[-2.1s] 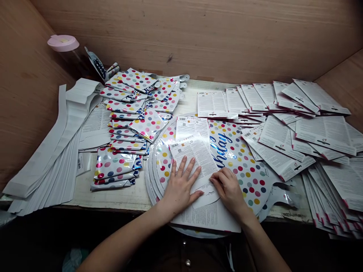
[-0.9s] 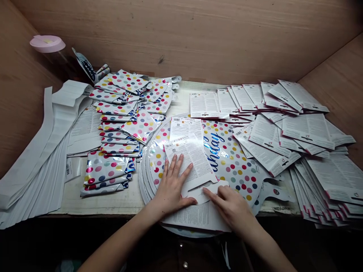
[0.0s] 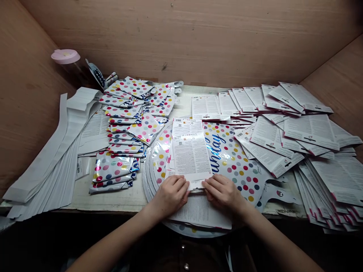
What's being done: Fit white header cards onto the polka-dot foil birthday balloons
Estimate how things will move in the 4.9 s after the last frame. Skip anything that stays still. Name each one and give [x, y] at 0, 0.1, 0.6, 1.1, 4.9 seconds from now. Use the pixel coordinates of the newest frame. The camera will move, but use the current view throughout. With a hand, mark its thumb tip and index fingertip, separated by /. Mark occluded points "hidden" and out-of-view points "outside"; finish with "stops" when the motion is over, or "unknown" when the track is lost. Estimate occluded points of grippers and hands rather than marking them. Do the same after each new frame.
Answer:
white printed header card sleeve: [191, 160] [191, 159] [189, 157] [213, 106] [213, 104]
left hand: [189, 190]/[191, 185] [187, 180]/[186, 180] [187, 183]/[193, 178] [185, 169]/[173, 147] unknown
right hand: [207, 188]/[201, 186] [204, 180]/[203, 182] [197, 186]/[192, 176] [224, 119]/[216, 113] [149, 193]/[126, 199]

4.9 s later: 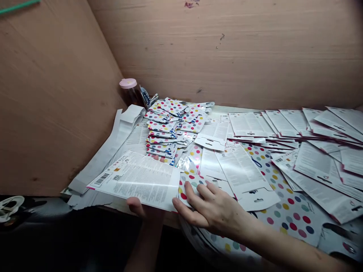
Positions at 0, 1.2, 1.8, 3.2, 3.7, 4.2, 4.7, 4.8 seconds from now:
white printed header card sleeve: hidden [196, 189] [214, 191] [217, 199] [218, 193] [262, 132] [231, 121] [231, 121]
white printed header card sleeve: [214, 132] [214, 132] [214, 132] [214, 132] [214, 132] [214, 132] [214, 148] [217, 151]
right hand: [192, 208]/[174, 209] [211, 220]/[200, 202] [231, 211]/[227, 210] [230, 257]/[234, 252] [228, 218]/[238, 215] [271, 147]/[275, 148] [241, 170]/[229, 170] [237, 181]/[222, 179]

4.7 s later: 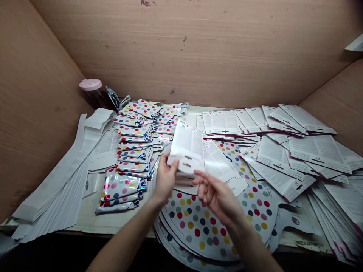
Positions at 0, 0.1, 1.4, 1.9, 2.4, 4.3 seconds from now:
white printed header card sleeve: [188, 149] [189, 152] hidden hidden [138, 179] [194, 196]
folded polka-dot foil balloon: hidden hidden [162, 124] [164, 122] [161, 193] hidden
left hand: [177, 160]/[175, 154] [179, 174]/[175, 167] unknown
right hand: [208, 170]/[199, 170] [204, 181]/[193, 180] [167, 147]/[169, 160] [171, 124]/[172, 128] [203, 223]/[192, 214] [188, 224]/[183, 211]

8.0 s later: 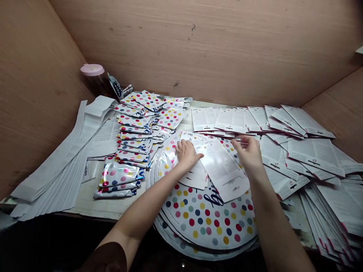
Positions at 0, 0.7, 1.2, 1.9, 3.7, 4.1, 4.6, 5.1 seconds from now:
white printed header card sleeve: [224, 168] [221, 165] [227, 167] [233, 164] hidden [77, 180] [105, 166] [117, 170]
folded polka-dot foil balloon: [170, 118] [170, 118] [170, 118] [170, 118] [168, 118] [168, 123] [173, 183] [174, 181]
left hand: [202, 154]/[194, 146] [217, 161]/[203, 147] [220, 160]/[208, 145] [230, 165]/[226, 160] unknown
right hand: [234, 142]/[241, 139] [236, 189]/[243, 184] [236, 187]/[242, 184] [243, 189]/[240, 184] [161, 134]/[164, 139] [170, 127]/[167, 130] [175, 199]/[159, 187] [166, 196]/[159, 182]

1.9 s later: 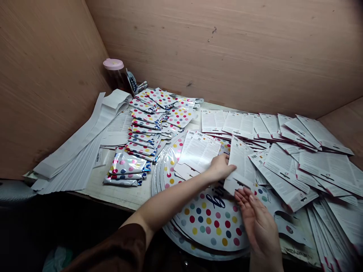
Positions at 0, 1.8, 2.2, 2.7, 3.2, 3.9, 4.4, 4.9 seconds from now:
white printed header card sleeve: [240, 166] hidden [100, 161] [124, 152] [134, 157] [160, 163] [187, 179] [194, 179]
folded polka-dot foil balloon: [179, 116] [178, 116] [177, 120] [179, 177] [180, 176] hidden hidden hidden
right hand: [248, 193]/[245, 188] [171, 130]/[173, 135] [180, 124]/[177, 127] [183, 190]/[169, 177] [174, 186]/[168, 173] [175, 199]/[164, 185] [179, 210]/[177, 188] [201, 208]/[195, 204]

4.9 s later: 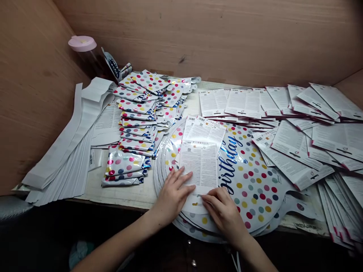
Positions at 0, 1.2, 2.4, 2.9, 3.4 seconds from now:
white printed header card sleeve: [199, 174] [197, 174] [202, 172] [248, 102] [247, 102]
white printed header card sleeve: [204, 132] [204, 132] [204, 132] [206, 146] [195, 155]
left hand: [187, 191]/[198, 186] [194, 219]/[195, 184] [188, 189]/[180, 187] [202, 148]/[188, 136] [187, 172]/[185, 167]
right hand: [208, 199]/[202, 196] [209, 191]/[207, 194] [212, 195]/[220, 196] [259, 105]/[269, 101] [216, 179]/[210, 176]

